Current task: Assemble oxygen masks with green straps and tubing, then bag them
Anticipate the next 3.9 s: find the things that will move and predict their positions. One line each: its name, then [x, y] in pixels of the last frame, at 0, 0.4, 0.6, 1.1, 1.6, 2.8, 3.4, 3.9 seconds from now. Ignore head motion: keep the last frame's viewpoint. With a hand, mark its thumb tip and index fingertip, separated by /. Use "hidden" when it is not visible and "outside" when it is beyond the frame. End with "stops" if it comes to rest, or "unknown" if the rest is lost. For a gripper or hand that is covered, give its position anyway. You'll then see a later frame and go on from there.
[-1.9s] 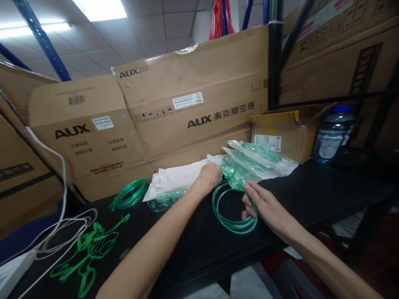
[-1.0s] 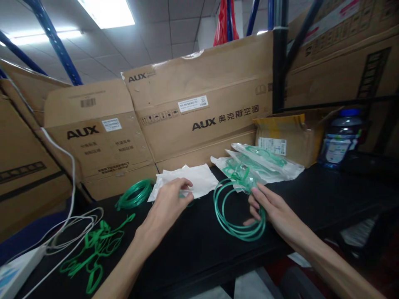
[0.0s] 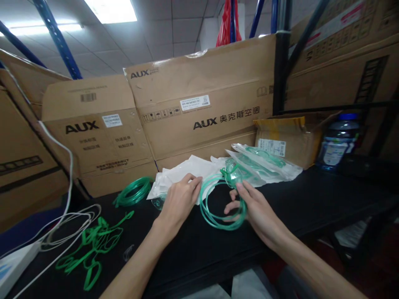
green oxygen mask with coiled tubing: [226, 195] [225, 194] [222, 196] [215, 204] [216, 208] [208, 205] [202, 204] [202, 188]
white and clear packaging pouch: [190, 174] [186, 175] [183, 175] [171, 183] [176, 173] [167, 176] [177, 182] [195, 173]
left hand: [199, 183]/[202, 180] [207, 186]/[211, 179] [207, 181]/[206, 182] [204, 182]/[208, 178] [201, 175]/[203, 174] [213, 193]/[214, 188] [212, 197]/[214, 191] [215, 203]/[220, 197]
right hand: [234, 183]/[236, 191] [230, 183]/[232, 187] [227, 187]/[228, 184] [220, 193]/[219, 187] [217, 196]/[218, 188] [211, 197]/[208, 193] [206, 203]/[202, 201] [205, 217]/[209, 208]

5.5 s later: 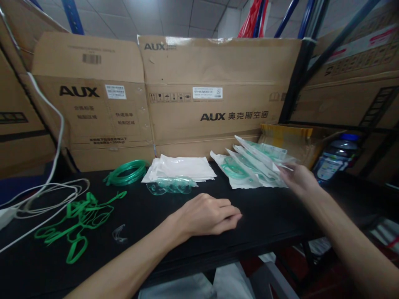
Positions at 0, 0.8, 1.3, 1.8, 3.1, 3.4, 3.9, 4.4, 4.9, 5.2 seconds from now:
clear green oxygen mask: [186, 185] [186, 185] [186, 185] [186, 185] [186, 185] [186, 185] [186, 185] [189, 170] [196, 213] [191, 222]
left hand: [238, 217]/[237, 216] [236, 216]/[234, 216] [235, 216]/[234, 215] [232, 209]/[228, 219] [226, 198]/[230, 209] [140, 221]/[139, 236] [126, 202]/[128, 204] [173, 183]/[177, 179] [125, 242]/[127, 236] [125, 242]/[127, 231]

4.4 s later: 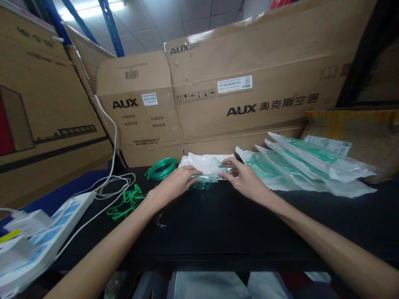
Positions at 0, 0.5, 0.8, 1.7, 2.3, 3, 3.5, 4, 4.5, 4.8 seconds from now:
clear green oxygen mask: [218, 168] [227, 211] [222, 220] [221, 226] [221, 225] [221, 225] [227, 224] [227, 228] [228, 229] [226, 232]
metal nose clip: [160, 219] [160, 219] [160, 219] [160, 219] [169, 219] [170, 220] [216, 211] [215, 217] [215, 219] [212, 219]
left hand: [202, 180]/[205, 176] [165, 228]/[166, 223] [165, 228]/[165, 219] [174, 226]/[176, 214] [171, 228]/[172, 212] [175, 226]/[173, 215] [215, 221]/[217, 204] [218, 231]/[219, 212] [218, 233]/[216, 213] [217, 231]/[213, 218]
right hand: [219, 173]/[221, 167] [228, 218]/[225, 209] [226, 226]/[222, 215] [224, 230]/[219, 219] [224, 233]/[219, 218] [224, 232]/[218, 217] [228, 225]/[221, 214] [228, 228]/[218, 215] [229, 233]/[216, 214] [229, 240]/[215, 221]

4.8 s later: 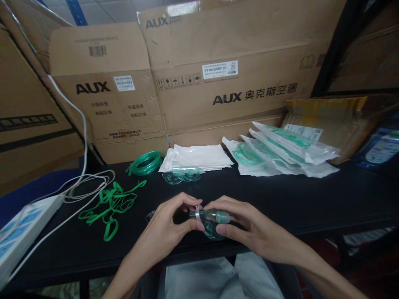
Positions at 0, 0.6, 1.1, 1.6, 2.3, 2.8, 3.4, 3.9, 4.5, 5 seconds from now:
clear green oxygen mask: [213, 222] [213, 224] [215, 221] [214, 219] [216, 221] [223, 228] [225, 226] [226, 225] [224, 227] [220, 228]
metal nose clip: [198, 213] [199, 213] [199, 207] [203, 203] [204, 206] [214, 218] [216, 219] [216, 218] [216, 219] [214, 222]
left hand: [204, 222]/[201, 209] [202, 217]/[206, 206] [201, 213]/[204, 202] [201, 212]/[197, 215] [208, 216]/[207, 217] [216, 231]/[218, 224] [218, 229]/[220, 224] [216, 228]/[219, 228] [217, 227]/[221, 225] [215, 228]/[217, 225]
right hand: [216, 230]/[201, 212] [217, 226]/[202, 210] [217, 222]/[203, 210] [217, 230]/[206, 210] [220, 224]/[211, 210] [212, 218]/[209, 214] [215, 219]/[213, 216] [217, 221]/[214, 216] [219, 223]/[219, 219] [220, 222]/[220, 217]

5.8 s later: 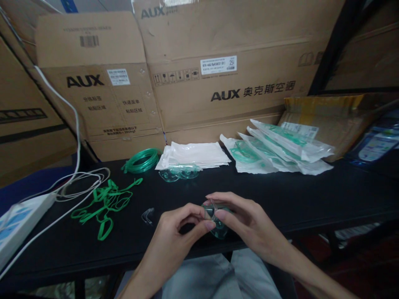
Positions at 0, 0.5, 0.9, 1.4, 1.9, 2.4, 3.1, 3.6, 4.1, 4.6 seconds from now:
clear green oxygen mask: [218, 219] [215, 216] [212, 219] [211, 225] [216, 225] [215, 230] [213, 236] [216, 238] [215, 232] [216, 228]
metal nose clip: [210, 215] [208, 213] [208, 210] [207, 213] [211, 216] [212, 219] [212, 224] [212, 221] [212, 219] [213, 218]
left hand: [214, 223]/[211, 223] [213, 217]/[211, 232] [208, 215]/[209, 228] [202, 211]/[204, 224] [207, 218]/[204, 229] [208, 215]/[202, 234] [211, 218]/[197, 235] [209, 218]/[200, 240] [208, 219]/[206, 232] [211, 219]/[206, 233]
right hand: [215, 214]/[205, 201] [210, 224]/[203, 210] [214, 216]/[203, 201] [211, 219]/[211, 220] [213, 218]/[213, 221] [213, 228]/[215, 228] [214, 239]/[212, 234] [215, 228]/[212, 232] [218, 222]/[209, 223] [217, 223]/[217, 233]

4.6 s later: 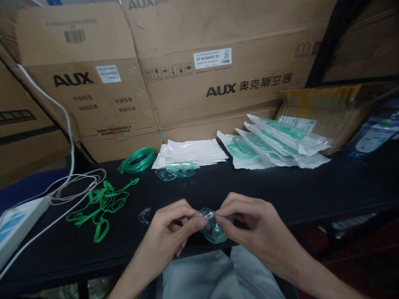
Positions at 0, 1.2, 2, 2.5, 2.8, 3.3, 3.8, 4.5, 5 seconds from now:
clear green oxygen mask: [212, 227] [208, 214] [212, 213] [212, 222] [211, 230] [208, 232] [205, 221] [205, 226] [205, 217]
metal nose clip: [208, 217] [200, 216] [205, 213] [209, 218] [206, 222] [207, 226] [204, 221] [206, 218] hidden
left hand: [206, 218]/[202, 231] [202, 212]/[204, 224] [206, 221]/[211, 224] [196, 217]/[199, 207] [197, 217]/[201, 221] [197, 222]/[196, 234] [195, 221]/[193, 230] [198, 220]/[207, 218] [205, 223]/[209, 198]
right hand: [212, 222]/[213, 232] [209, 211]/[204, 197] [209, 223]/[200, 210] [209, 236]/[203, 209] [207, 247]/[203, 225] [209, 245]/[203, 233] [214, 236]/[203, 218] [217, 222]/[203, 221] [210, 214]/[204, 206]

